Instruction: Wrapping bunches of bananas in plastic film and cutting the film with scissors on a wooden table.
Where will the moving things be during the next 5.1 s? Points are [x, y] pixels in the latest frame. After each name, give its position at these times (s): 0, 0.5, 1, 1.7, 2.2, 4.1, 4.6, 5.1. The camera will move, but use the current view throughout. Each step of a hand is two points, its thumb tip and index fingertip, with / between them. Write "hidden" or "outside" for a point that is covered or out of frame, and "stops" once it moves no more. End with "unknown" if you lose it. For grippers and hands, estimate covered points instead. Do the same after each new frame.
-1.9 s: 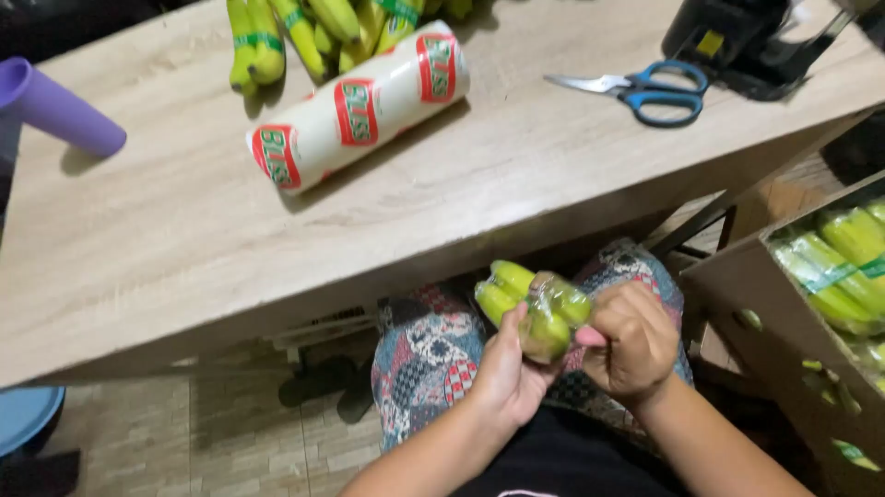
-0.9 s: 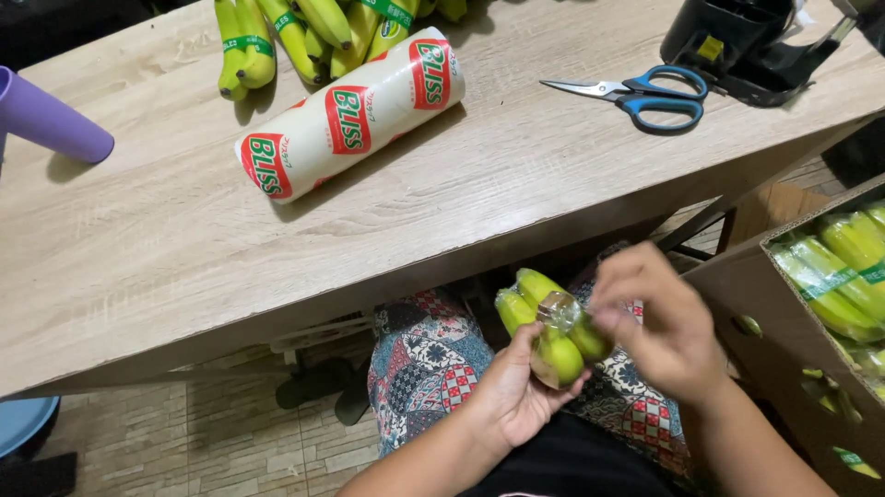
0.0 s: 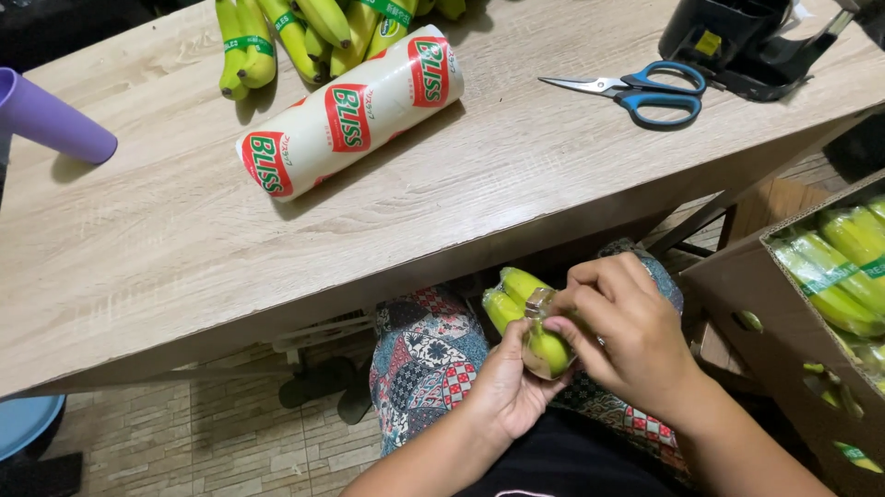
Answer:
film-wrapped banana bunch with green band: [531, 322] [529, 325] [535, 334] [798, 325] outside hidden hidden hidden
green banana bunch with green band: [246, 44] [246, 44] [246, 44] hidden hidden [459, 219] [490, 220] [588, 137]
Bliss plastic film roll: [350, 116] [350, 116] [350, 116] [350, 116] [350, 116] [350, 116] [368, 138] [387, 151]
left hand: [534, 317]/[547, 317] [524, 316]/[548, 324] [528, 333]/[539, 321] [765, 373]/[738, 280] [450, 301]/[449, 225] [420, 247]/[432, 236] [306, 115]/[261, 97] [321, 166]/[302, 148]
right hand: [551, 315]/[560, 308] [566, 317]/[574, 315] [565, 311]/[551, 313] [875, 404]/[818, 300] outside unknown

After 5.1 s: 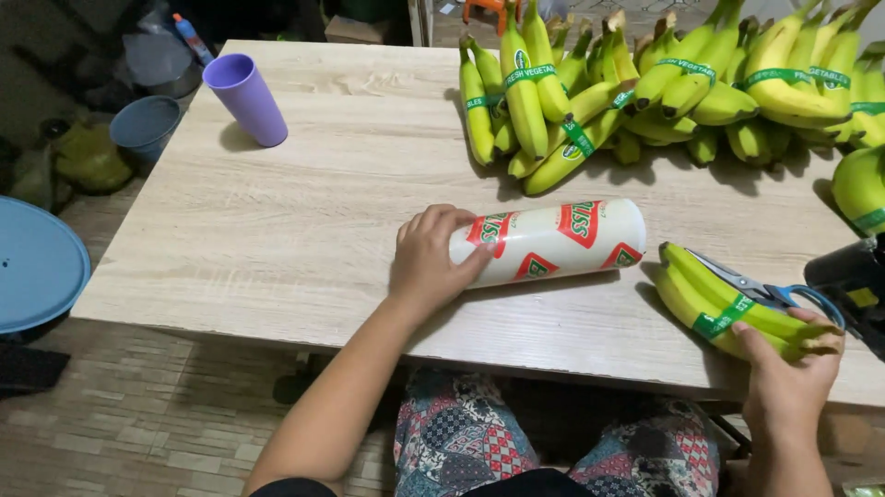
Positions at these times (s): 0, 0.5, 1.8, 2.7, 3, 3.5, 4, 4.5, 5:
green banana bunch with green band: [726, 312] [729, 316] [754, 273] [665, 345] [747, 234] [636, 240] [612, 275] [610, 278] [630, 293]
Bliss plastic film roll: [536, 244] [530, 250] [549, 293] [571, 305] [582, 349] [609, 328] stops
left hand: [494, 246]/[474, 217] [508, 215]/[503, 218] [586, 249]/[564, 250] [590, 274]/[600, 278] [636, 279]/[647, 275] [707, 217]/[704, 214] [618, 213]/[600, 214] [600, 216]/[600, 210] [618, 229]/[622, 222]
right hand: [742, 323]/[799, 317] [738, 340]/[800, 327] [788, 291]/[797, 268] [693, 351]/[727, 314] [798, 237]/[812, 229] [672, 203]/[672, 202] [665, 266]/[659, 224] [654, 281]/[685, 278] [776, 203]/[761, 223]

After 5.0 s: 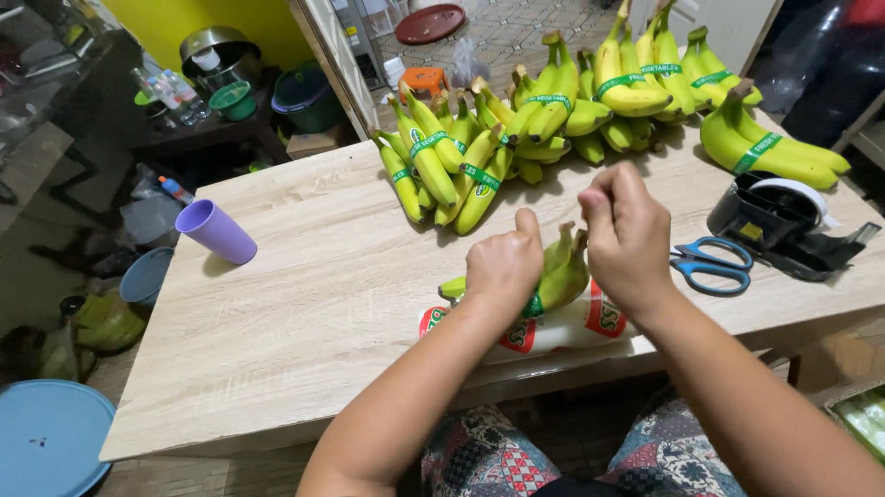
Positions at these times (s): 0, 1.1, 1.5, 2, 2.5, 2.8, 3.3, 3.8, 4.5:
green banana bunch with green band: [536, 287] [529, 284] [526, 287] [517, 285] [510, 287] [523, 274] [512, 268] [509, 252] [509, 236]
Bliss plastic film roll: [526, 324] [526, 324] [526, 324] [526, 324] [518, 349] [526, 339] [532, 326] [520, 324] [535, 330]
left hand: [520, 239]/[522, 233] [528, 253]/[511, 250] [479, 250]/[479, 261] [461, 242]/[461, 250] [467, 247]/[459, 221] [526, 337]/[524, 242] [537, 270]/[533, 262] [533, 227]/[528, 237] [520, 183]/[520, 252]
right hand: [590, 186]/[589, 203] [546, 251]/[548, 223] [554, 234]/[559, 233] [537, 242]/[540, 238] [528, 221]/[528, 220] [525, 216]/[525, 219] [575, 240]/[572, 191] [542, 297]/[537, 205] [528, 257]/[521, 230]

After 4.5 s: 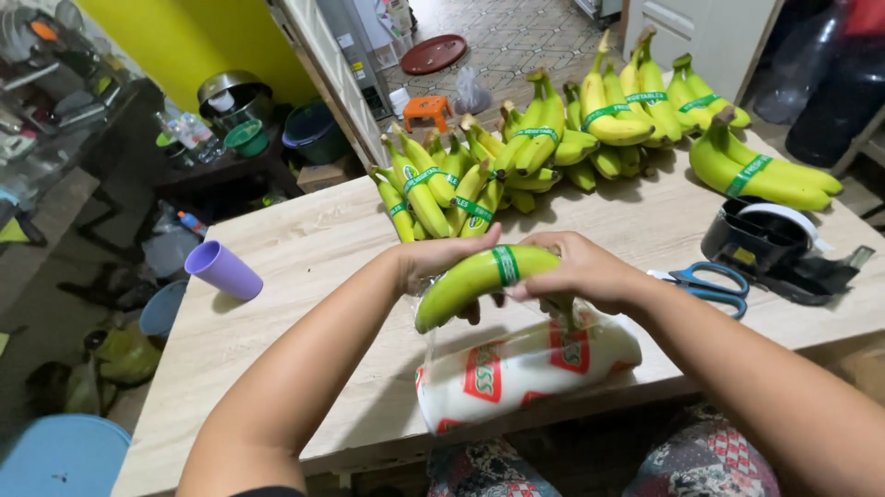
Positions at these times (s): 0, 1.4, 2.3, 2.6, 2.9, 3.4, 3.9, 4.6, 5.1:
green banana bunch with green band: [498, 273] [493, 265] [495, 221] [474, 170] [488, 236] [515, 307] [546, 342] [513, 370] [500, 398]
Bliss plastic film roll: [527, 367] [539, 320] stops
blue-handled scissors: [682, 283] [831, 354] [517, 319] [571, 240] [648, 259] stops
left hand: [504, 223]/[510, 288] [492, 262]/[506, 269] [490, 215]/[502, 212] [459, 169]/[485, 182] [469, 236]/[504, 243] [489, 301]/[526, 287] [499, 320]/[554, 313] [570, 416]/[550, 380] [551, 438]/[522, 356]
right hand: [517, 294]/[511, 266] [822, 402]/[789, 296] [535, 346]/[513, 300] [579, 273]/[572, 245] [646, 259]/[646, 245] [560, 269]/[552, 291] [591, 296]/[542, 290] [570, 400]/[565, 357] [541, 392]/[562, 392]

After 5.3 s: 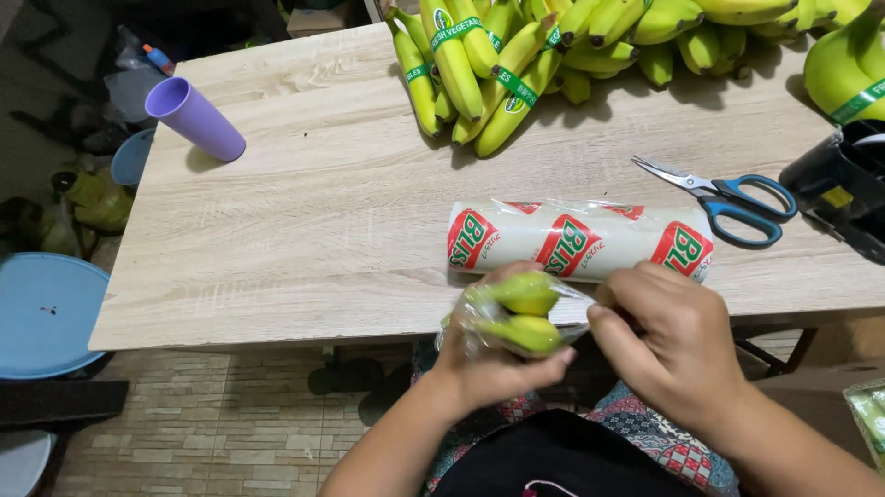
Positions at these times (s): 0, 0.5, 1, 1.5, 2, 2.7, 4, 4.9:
green banana bunch with green band: [514, 313] [506, 314] [508, 307] [525, 299] [550, 338] [563, 347] [619, 289] [607, 328]
left hand: [569, 358]/[543, 276] [563, 356]/[551, 281] [566, 343]/[561, 299] [593, 336]/[555, 295] [579, 405]/[557, 365] [567, 417]/[602, 383] [656, 320]/[681, 237] [612, 395]/[618, 308]
right hand: [594, 308]/[600, 325] [556, 299]/[544, 285] [530, 319]/[532, 302] [553, 302]/[559, 295] [569, 257]/[569, 273] [580, 260]/[571, 233] [679, 271]/[629, 273] [702, 366]/[707, 348]

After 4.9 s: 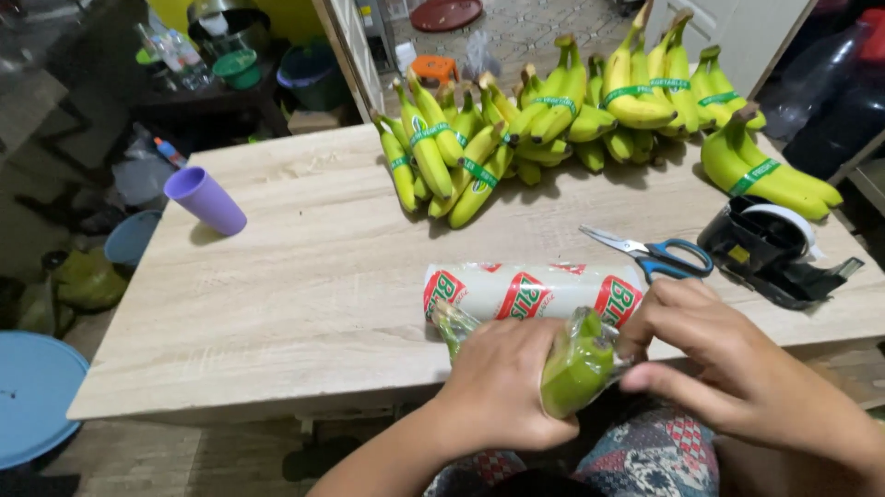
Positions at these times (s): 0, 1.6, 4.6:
green banana bunch with green band: [560, 359] [567, 418] hidden
green banana bunch with band and sticker: [430, 138] [430, 138] [450, 128]
left hand: [572, 423]/[571, 345] [560, 492]/[558, 444] [444, 107]/[422, 114]
right hand: [630, 378]/[637, 368] [584, 335]/[539, 343] outside

